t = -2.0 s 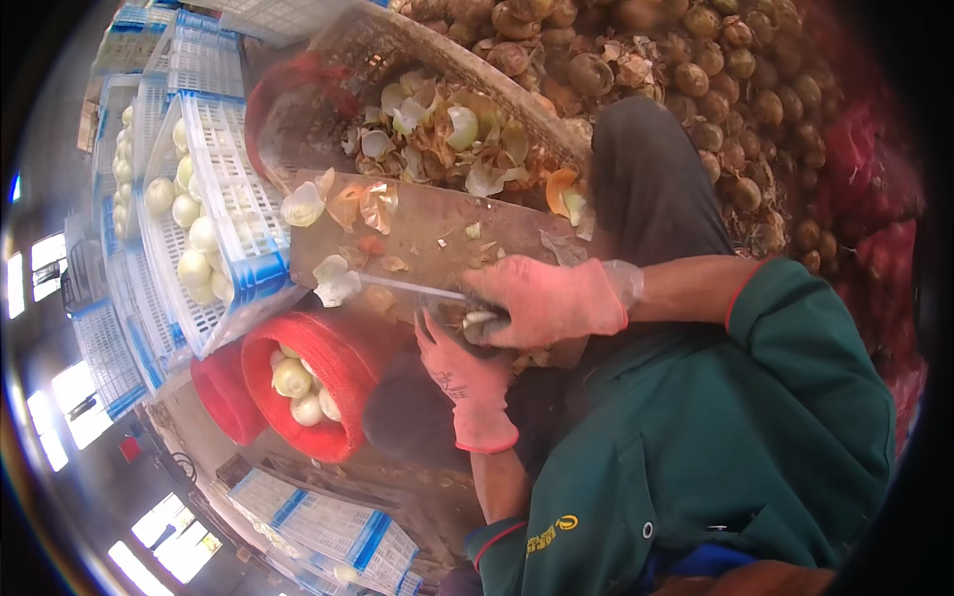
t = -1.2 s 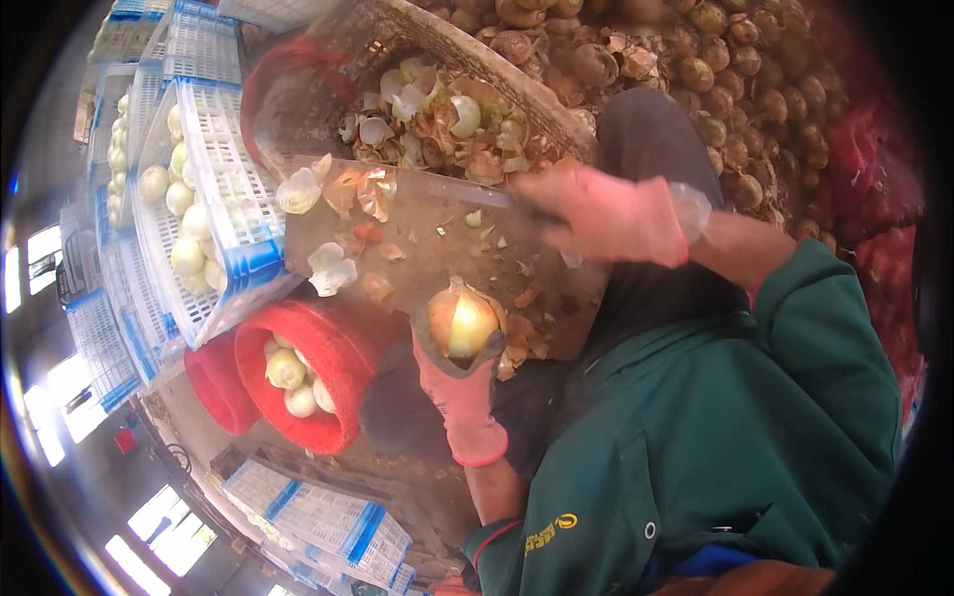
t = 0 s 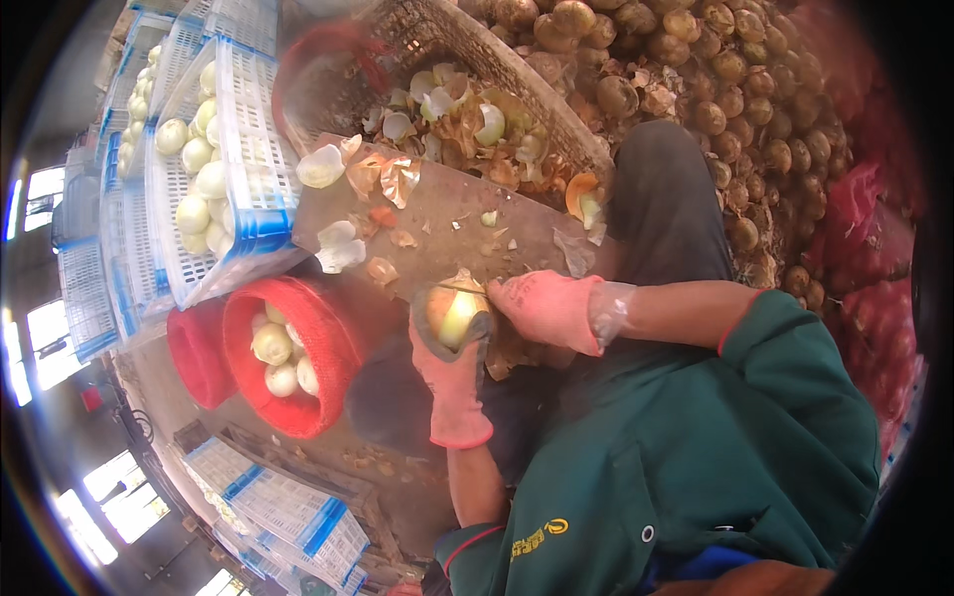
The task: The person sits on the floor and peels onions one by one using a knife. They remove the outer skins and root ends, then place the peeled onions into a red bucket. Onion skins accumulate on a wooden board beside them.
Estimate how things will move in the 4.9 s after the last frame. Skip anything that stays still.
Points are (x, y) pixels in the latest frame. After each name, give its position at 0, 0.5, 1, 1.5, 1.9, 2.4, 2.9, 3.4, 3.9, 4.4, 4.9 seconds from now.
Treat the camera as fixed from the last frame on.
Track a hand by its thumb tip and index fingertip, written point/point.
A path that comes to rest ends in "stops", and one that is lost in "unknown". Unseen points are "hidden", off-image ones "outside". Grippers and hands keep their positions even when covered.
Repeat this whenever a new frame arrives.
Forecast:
steel knife with dark handle: (477, 291) (489, 289) (535, 273) (499, 280) (557, 277) (539, 281) (508, 267) (505, 251) (506, 253) (512, 269) (500, 222)
large yellow onion: (455, 311) (460, 310) (460, 289) (462, 287) (453, 283) (460, 278) (461, 272) (467, 272) (470, 278) (468, 286) (473, 299)
left hand: (485, 317)/(422, 292) (488, 318)/(423, 299) (482, 305)/(426, 268) (484, 303)/(432, 263) (467, 297)/(419, 266) (475, 287)/(422, 260) (470, 285)/(423, 261) (490, 289)/(431, 258) (498, 294)/(434, 257) (486, 285)/(421, 259) (500, 310)/(425, 272)
right hand: (544, 334)/(503, 293) (536, 323)/(505, 292) (584, 297)/(582, 278) (569, 287)/(557, 277) (607, 310)/(597, 284) (591, 315)/(573, 278) (573, 318)/(535, 265) (561, 276)/(525, 241) (566, 287)/(520, 252) (567, 309)/(528, 265) (546, 238)/(506, 219)

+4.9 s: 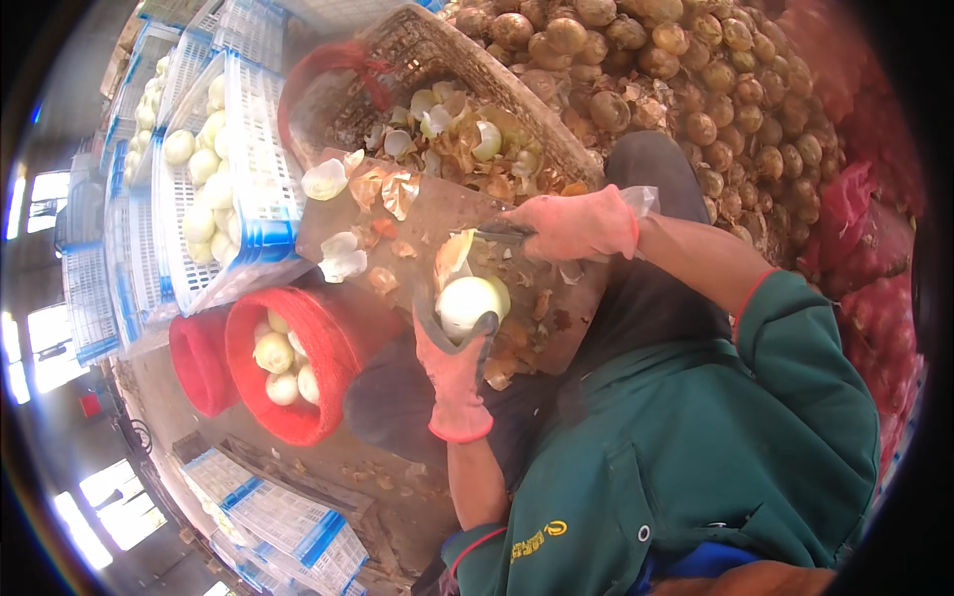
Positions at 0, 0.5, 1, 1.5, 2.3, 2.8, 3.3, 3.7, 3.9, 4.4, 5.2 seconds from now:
steel knife with dark handle: (495, 231) (512, 211) (516, 291) (505, 281) (523, 282) (541, 296) (546, 303) (555, 309) (546, 312) (555, 293) (573, 232)
large yellow onion: (470, 305) (465, 308) (468, 308) (466, 308) (453, 294) (449, 300) (449, 295) (459, 297) (451, 292) (459, 267) (468, 171)
left hand: (496, 316)/(423, 280) (477, 326)/(438, 293) (479, 333)/(442, 290) (461, 337)/(442, 296) (440, 321)/(406, 276) (420, 317)/(394, 262) (401, 291)/(392, 249) (416, 289)/(420, 271) (437, 292)/(426, 276) (427, 276)/(431, 243) (430, 235)/(368, 201)
right hand: (539, 245)/(501, 228) (567, 217)/(541, 208) (581, 276)/(560, 275) (534, 261)/(529, 271) (555, 284)/(523, 293) (585, 314)/(561, 308) (594, 322)/(568, 310) (587, 313)/(569, 312) (579, 321)/(570, 329) (584, 302)/(556, 298) (605, 235)/(562, 244)

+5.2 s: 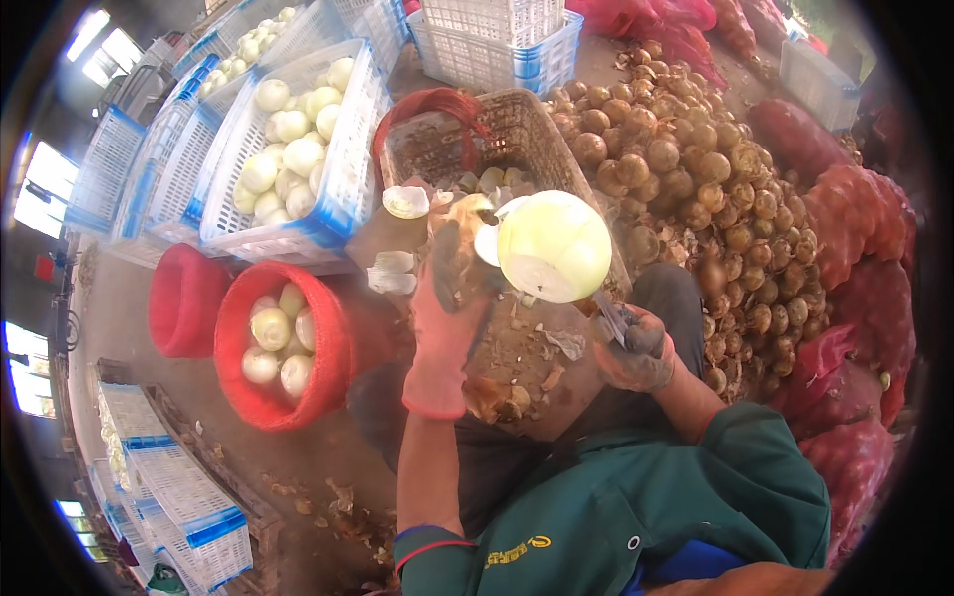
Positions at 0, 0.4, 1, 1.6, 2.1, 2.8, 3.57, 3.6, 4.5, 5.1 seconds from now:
steel knife with dark handle: (613, 317) (609, 329) (613, 344) (593, 371) (572, 367) (560, 328) (279, 204) (264, 197) (587, 229) (710, 383)
large yellow onion: (552, 246) (551, 264) (559, 283) (534, 322) (518, 321) (513, 271) (211, 150) (199, 146) hidden hidden
left hand: (501, 283)/(460, 235) (514, 324)/(497, 291) (407, 267)/(403, 247) (460, 272)/(474, 244) (435, 263)/(438, 241) (458, 290)/(414, 261) (517, 348)/(492, 308) (516, 348)/(492, 307) (505, 340)/(485, 300) (522, 348)/(519, 306)
right hand: (636, 325)/(600, 325) (632, 340)/(604, 343) (639, 349)/(615, 370) (619, 384)/(603, 390) (592, 384)/(580, 390) (581, 355)/(555, 338) (298, 233)/(279, 210) (285, 224)/(267, 204) (597, 272)/(587, 245) (698, 392)/(692, 396)

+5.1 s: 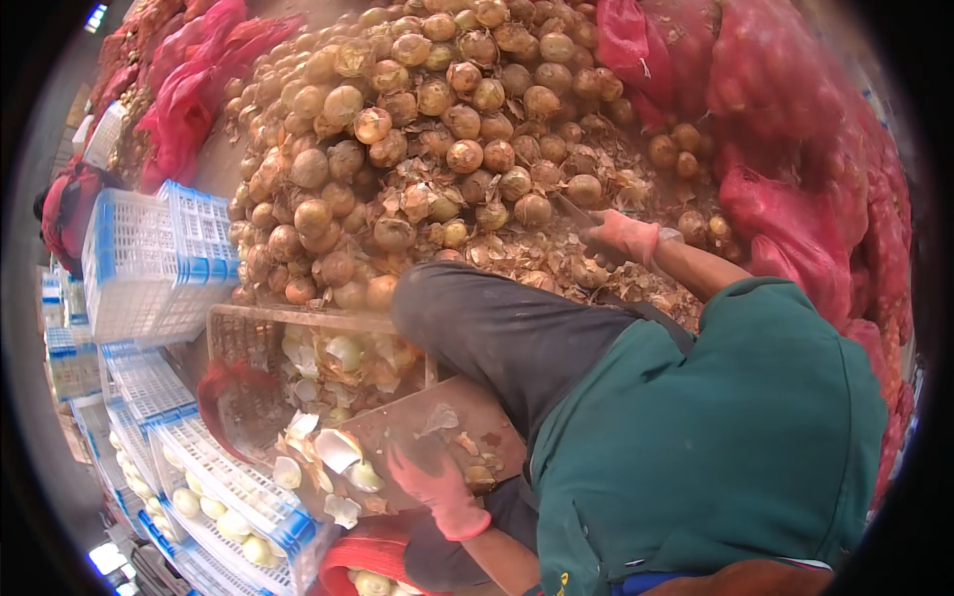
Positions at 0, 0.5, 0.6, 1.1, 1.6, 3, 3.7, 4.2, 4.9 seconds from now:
steel knife with dark handle: (578, 213) (529, 227) (541, 232) (525, 235) (501, 240) (452, 428) (450, 431) (443, 429) (424, 432)
orange-brown onion: hidden hidden hidden (594, 265) (420, 224) (424, 469) (427, 465) (424, 464) (404, 460)
left hand: (434, 443)/(392, 435) (451, 423)/(411, 412) (449, 433)/(409, 419) (440, 423)/(405, 413) (401, 425)/(382, 412) (454, 463)/(386, 467) (460, 470)/(390, 459) (448, 465)/(397, 451) (437, 456)/(379, 457)
right hand: (581, 235)/(582, 239) (541, 245)/(538, 247) (568, 243)/(574, 248) (626, 274)/(627, 276) (566, 265)/(525, 232) (507, 412)/(466, 403) (503, 406)/(473, 402) (495, 410)/(465, 407) (481, 411)/(433, 413)

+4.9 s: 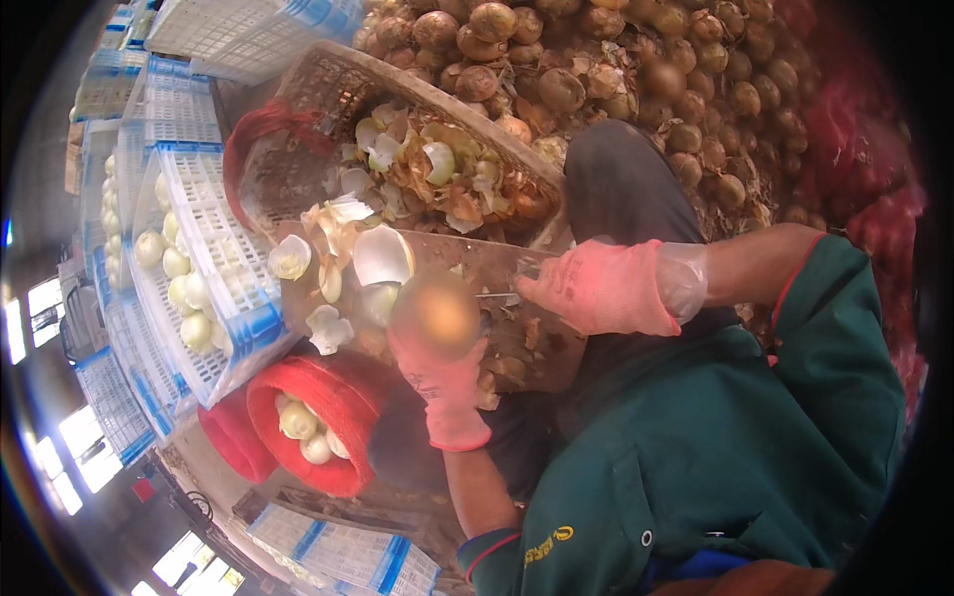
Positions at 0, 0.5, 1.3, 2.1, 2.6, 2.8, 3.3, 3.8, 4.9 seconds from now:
steel knife with dark handle: (501, 297) (498, 299) (482, 292) (469, 232) (401, 284) (429, 340) (480, 120) (513, 324) (512, 316)
orange-brown onion: (444, 313) (438, 318) (427, 317) (447, 333) (449, 330) (443, 309) (444, 323) stops
left hand: (480, 329)/(420, 295) (452, 329)/(420, 287) (452, 331)/(398, 290) (483, 336)/(403, 309) (475, 332)/(405, 308) (480, 327)/(406, 310) stops
right hand: (576, 311)/(526, 282) (570, 310)/(527, 286) (566, 300)/(520, 280) (475, 274)/(474, 254) (441, 340)/(423, 288) (446, 370)/(432, 331) (467, 173)/(487, 123) (564, 350)/(544, 317) (564, 344)/(559, 315)

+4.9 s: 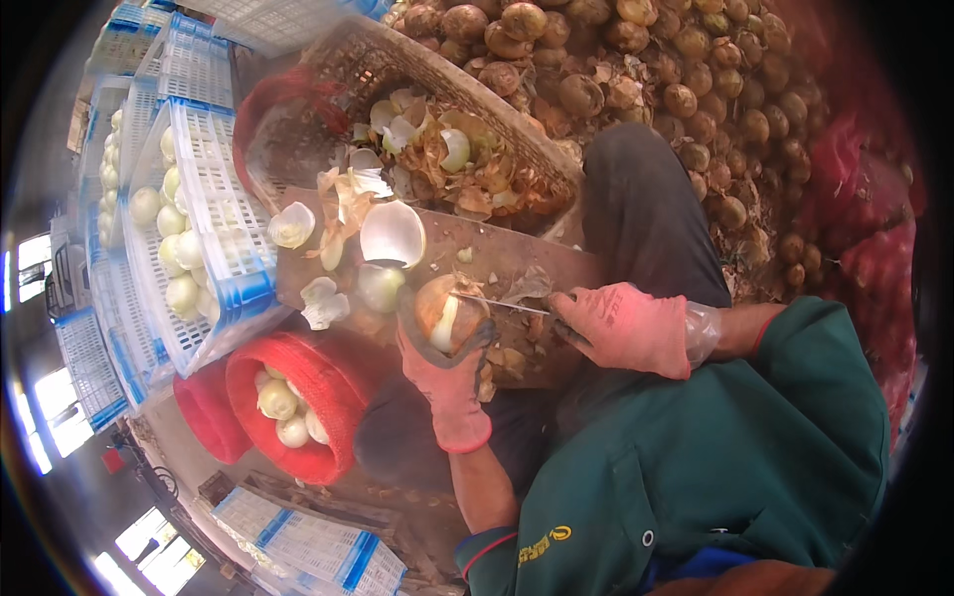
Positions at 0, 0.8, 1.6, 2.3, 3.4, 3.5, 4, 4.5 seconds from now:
steel knife with dark handle: (517, 307) (484, 287) (534, 259) (503, 286) (530, 276) (531, 279) (519, 278) (501, 260)
orange-brown onion: (449, 311) (449, 308) (448, 308) (459, 296) (455, 292) (454, 292) (457, 289) (470, 282)
left hand: (487, 322)/(404, 294) (492, 317)/(409, 290) (481, 326)/(405, 282) (492, 317)/(417, 261) (488, 312)/(407, 262) (486, 310)/(406, 263) (484, 300)/(416, 264) (496, 293)/(428, 259)
right hand: (568, 339)/(565, 309) (544, 327)/(521, 286) (582, 300)/(556, 278) (584, 288)/(539, 261) (601, 298)/(570, 265) (602, 302)/(574, 268) (606, 317)/(566, 272) (556, 300)/(513, 255)

